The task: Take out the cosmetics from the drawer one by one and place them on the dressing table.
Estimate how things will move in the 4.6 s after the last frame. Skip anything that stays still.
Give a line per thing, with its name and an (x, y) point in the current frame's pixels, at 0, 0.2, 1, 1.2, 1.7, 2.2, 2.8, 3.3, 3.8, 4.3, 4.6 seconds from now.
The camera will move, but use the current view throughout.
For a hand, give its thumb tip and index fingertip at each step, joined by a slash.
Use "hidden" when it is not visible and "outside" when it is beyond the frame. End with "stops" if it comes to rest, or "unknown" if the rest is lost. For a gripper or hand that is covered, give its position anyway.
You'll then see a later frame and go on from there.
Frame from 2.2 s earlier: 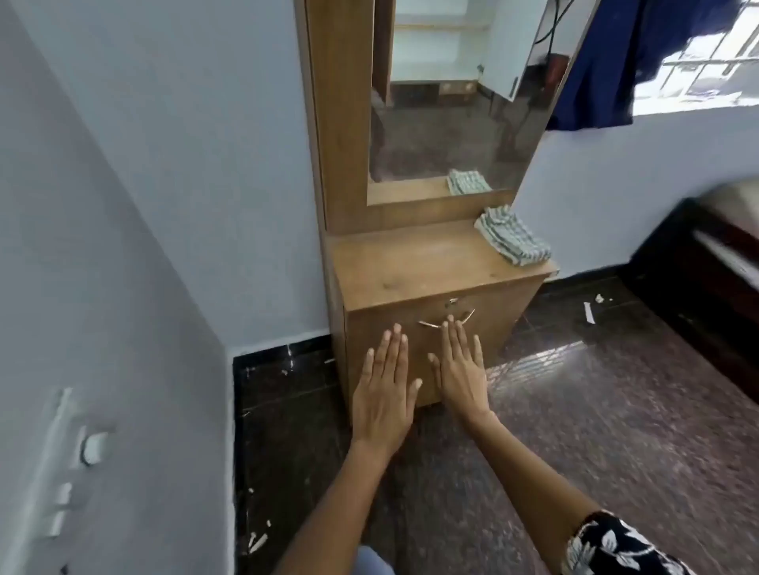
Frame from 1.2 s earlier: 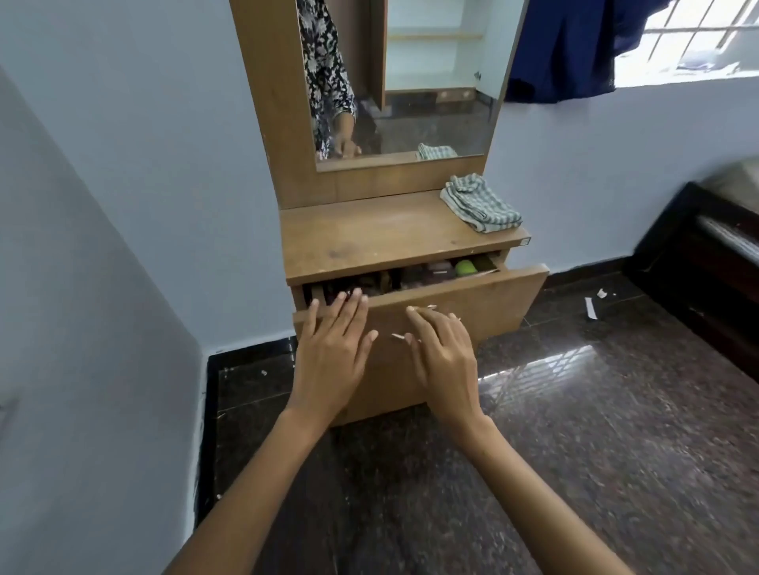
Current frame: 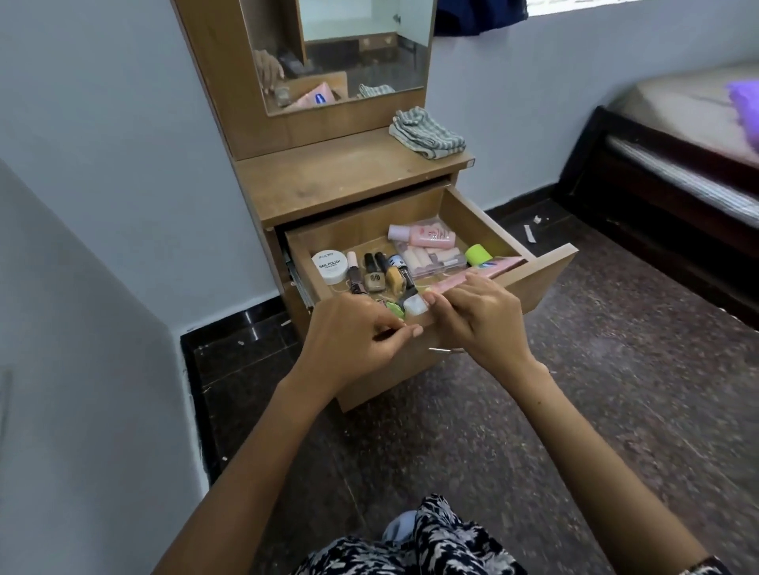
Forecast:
round beige nail polish with black cap: hidden (383, 319) (383, 319) (384, 319) (351, 203) (301, 151) (260, 151) (253, 143) stops
left hand: (423, 326)/(413, 326) (389, 291)/(390, 277) (354, 260)/(358, 254) (354, 260)/(359, 253) (358, 224)/(350, 203) (316, 165)/(303, 153) (274, 159)/(261, 152) (284, 170)/(269, 159) (326, 248)/(332, 233) (333, 250)/(337, 236) (340, 249)/(346, 237)
right hand: (432, 287)/(445, 310) (414, 262)/(421, 277) (373, 273)/(371, 274) (376, 307)/(369, 298) (356, 207)/(353, 188) (311, 152)/(308, 133) (320, 204)/(315, 200) (332, 207)/(329, 209) (362, 293)/(342, 280) (360, 299)/(355, 290) (360, 294)/(356, 279)

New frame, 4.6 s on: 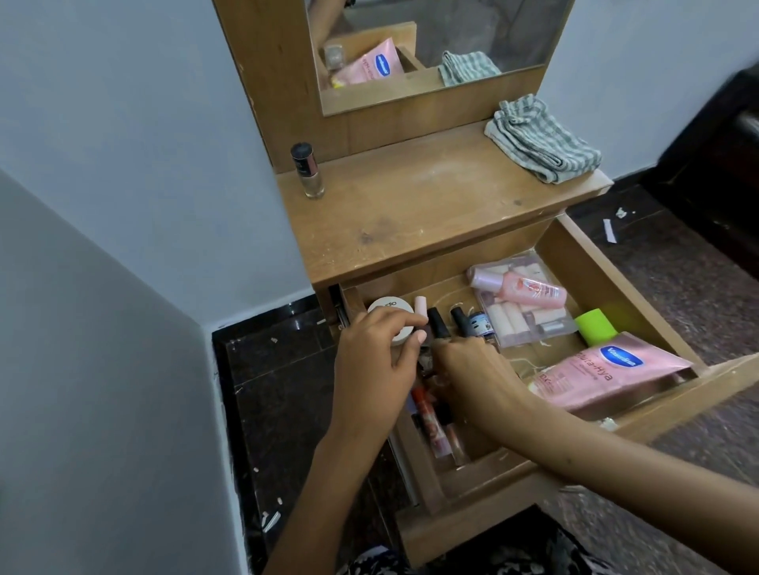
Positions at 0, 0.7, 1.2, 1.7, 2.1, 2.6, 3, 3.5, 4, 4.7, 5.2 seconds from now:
round rose-gold nail polish with black cap: (432, 375) (386, 221) (337, 208) (319, 190) stops
pink lip balm tube with red base: (429, 420) (429, 420) (429, 420) (429, 420) (429, 420) (438, 427) (452, 357) (376, 244) (324, 208) stops
left hand: (419, 330)/(428, 313) (404, 255)/(388, 220) (353, 218)/(328, 209) (338, 201)/(318, 195) (387, 287)/(377, 268) (400, 360)/(412, 333) (403, 349)/(409, 318) (388, 251)/(375, 229) (341, 214)/(322, 201) (399, 305)/(391, 291) (389, 352)/(394, 337)
right hand: (433, 374)/(429, 351) (414, 257)/(407, 241) (385, 241)/(370, 218) (403, 232)/(386, 219) (441, 264)/(428, 254) (431, 427)/(416, 387) (459, 361)/(459, 344) (411, 259)/(393, 266) (404, 275)/(396, 275) (440, 309)/(433, 307) (426, 422)/(393, 384)

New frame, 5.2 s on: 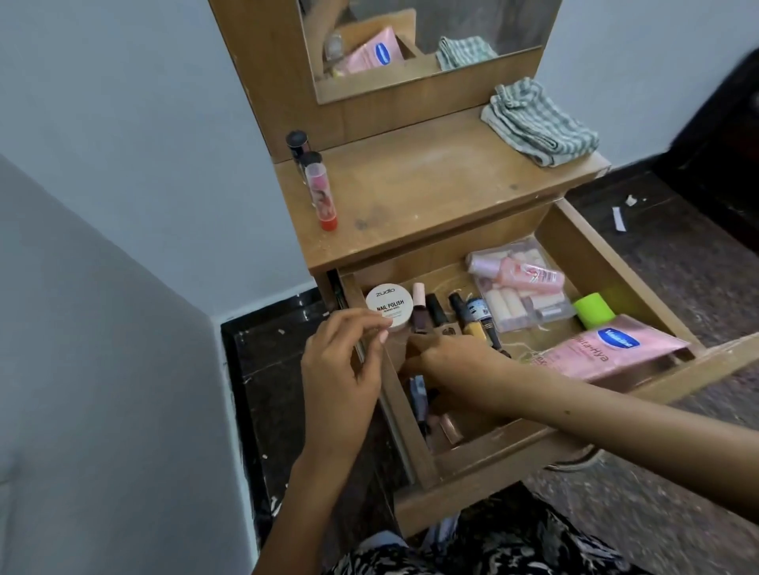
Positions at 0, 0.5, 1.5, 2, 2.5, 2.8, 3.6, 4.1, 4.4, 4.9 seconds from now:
small blue-purple spray bottle: (420, 400) (437, 318) (347, 193) stops
peach lip gloss with square black cap: (448, 424) (448, 424) (448, 424) (448, 424) (448, 424) (457, 428) (421, 304) (361, 245) (348, 231) (340, 221)
left hand: (384, 334)/(389, 320) (386, 311)/(387, 287) (362, 265)/(362, 245) (376, 274)/(379, 255) (469, 377)/(452, 352) (478, 401)/(440, 384) (419, 274)/(425, 280) (358, 237)/(341, 212) (358, 236)/(347, 219) (356, 229)/(335, 223)
right hand: (423, 405)/(391, 369) (460, 330)/(461, 315) (347, 218)/(351, 199) (348, 227)/(357, 192) (481, 328)/(478, 321) (487, 339)/(476, 330) (429, 297)/(410, 266) (373, 254)/(366, 232) (351, 234)/(360, 198) (395, 248)/(397, 242)

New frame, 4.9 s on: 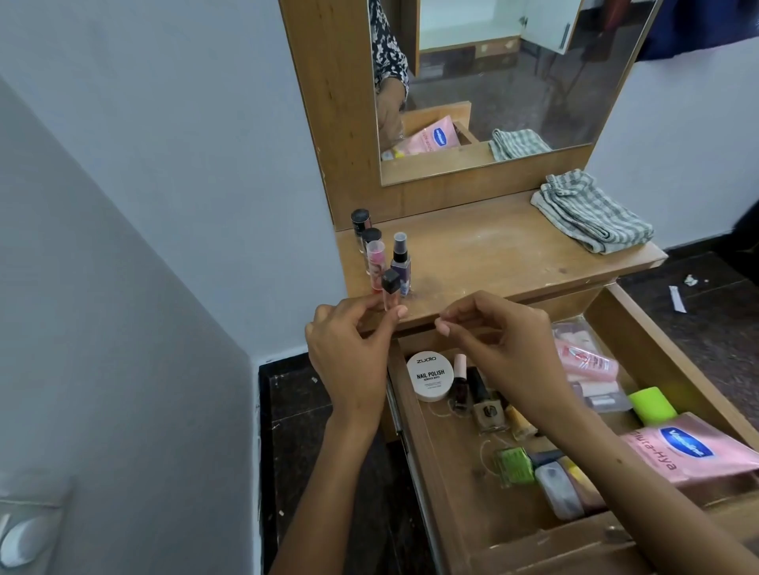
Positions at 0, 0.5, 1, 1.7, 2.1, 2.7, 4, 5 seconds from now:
green nail polish with black cap: (524, 464) (524, 464) (515, 460) (491, 379) (465, 319) (431, 270) stops
square nude nail polish with black cap: (486, 407) (486, 407) (486, 407) (486, 407) (486, 407) (486, 407) (499, 420) (470, 264)
left hand: (406, 301)/(387, 292) (401, 310)/(377, 294) (490, 415)/(491, 399) (476, 383)/(468, 343) (470, 342)/(455, 317) (436, 355)/(441, 333) (521, 435)/(484, 410) (481, 382)/(471, 366)
right hand: (443, 323)/(444, 317) (463, 337)/(464, 332) (510, 460)/(493, 431) (490, 349)/(487, 372) (467, 337)/(467, 319) (429, 291)/(450, 273) (494, 404)/(504, 392) (458, 279)/(477, 249)

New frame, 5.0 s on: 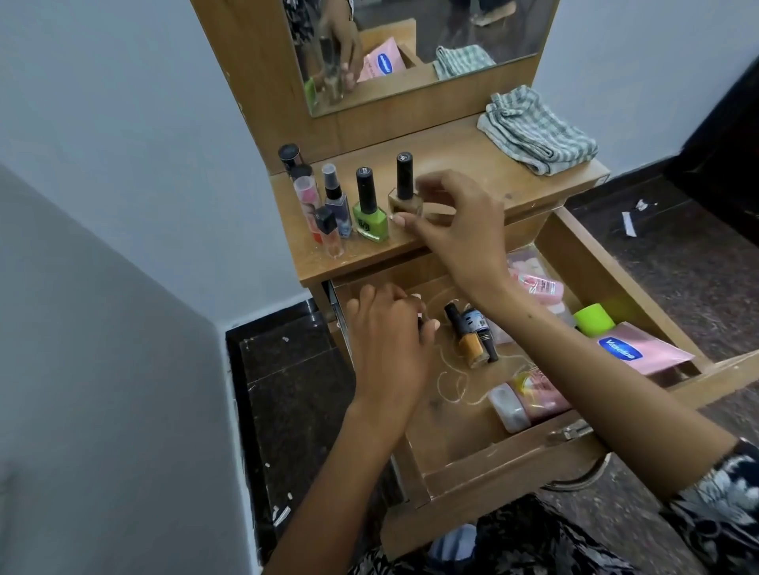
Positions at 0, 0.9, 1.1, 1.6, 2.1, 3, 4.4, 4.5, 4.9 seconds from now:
yellow nail polish with black cap: (468, 341) (462, 322) (461, 318) (467, 239) (433, 182) (410, 194) stops
black nail polish with pale blue label: (478, 328) (478, 328) (478, 328) (478, 328) (478, 328) (480, 327) (465, 187) (449, 190) (430, 189)
left hand: (432, 318)/(421, 303) (495, 339)/(457, 311) (461, 324)/(448, 301) (442, 299)/(427, 273) (446, 306)/(442, 296) (474, 317)/(470, 299) (478, 299)/(473, 287) (479, 302)/(474, 290) (447, 298)/(439, 279)
right hand: (399, 214)/(417, 180) (483, 299)/(484, 298) (481, 298)/(486, 294) (461, 250)/(469, 233) (442, 197)/(441, 172) (507, 271)/(498, 263) (450, 205)/(462, 181) (440, 206)/(450, 179) (442, 215)/(455, 182)

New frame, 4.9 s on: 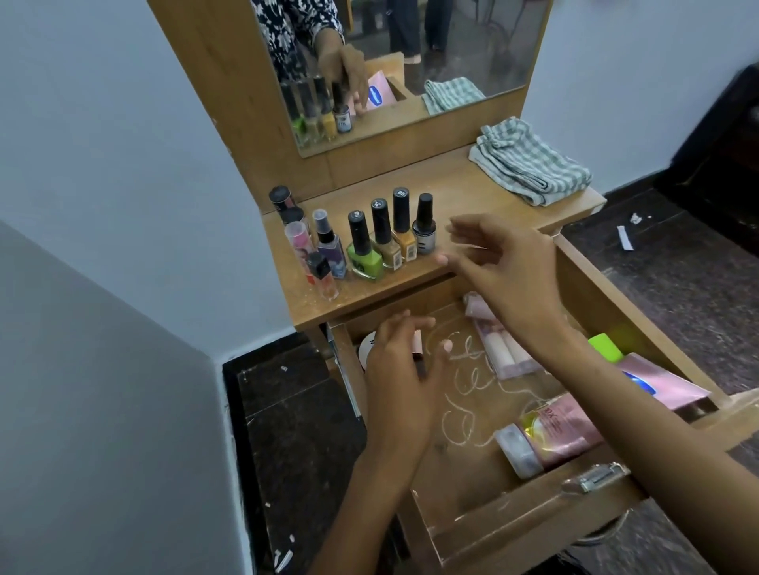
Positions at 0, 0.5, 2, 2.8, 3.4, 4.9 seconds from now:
maroon nail polish with pale pink cap: (417, 347) hidden (452, 215) stops
pink bottle with pale cap: (495, 312) (495, 312) (495, 312) (513, 308) (481, 309) (479, 187)
left hand: (448, 337)/(438, 317) (424, 338)/(435, 338) (462, 347)/(461, 336) (485, 333)/(481, 318) (482, 331)/(472, 309) (465, 290)/(470, 273)
right hand: (438, 253)/(450, 218) (469, 338)/(466, 328) (450, 229)/(456, 211) (521, 333)/(515, 300) (493, 349)/(484, 313) (480, 214)/(490, 193)

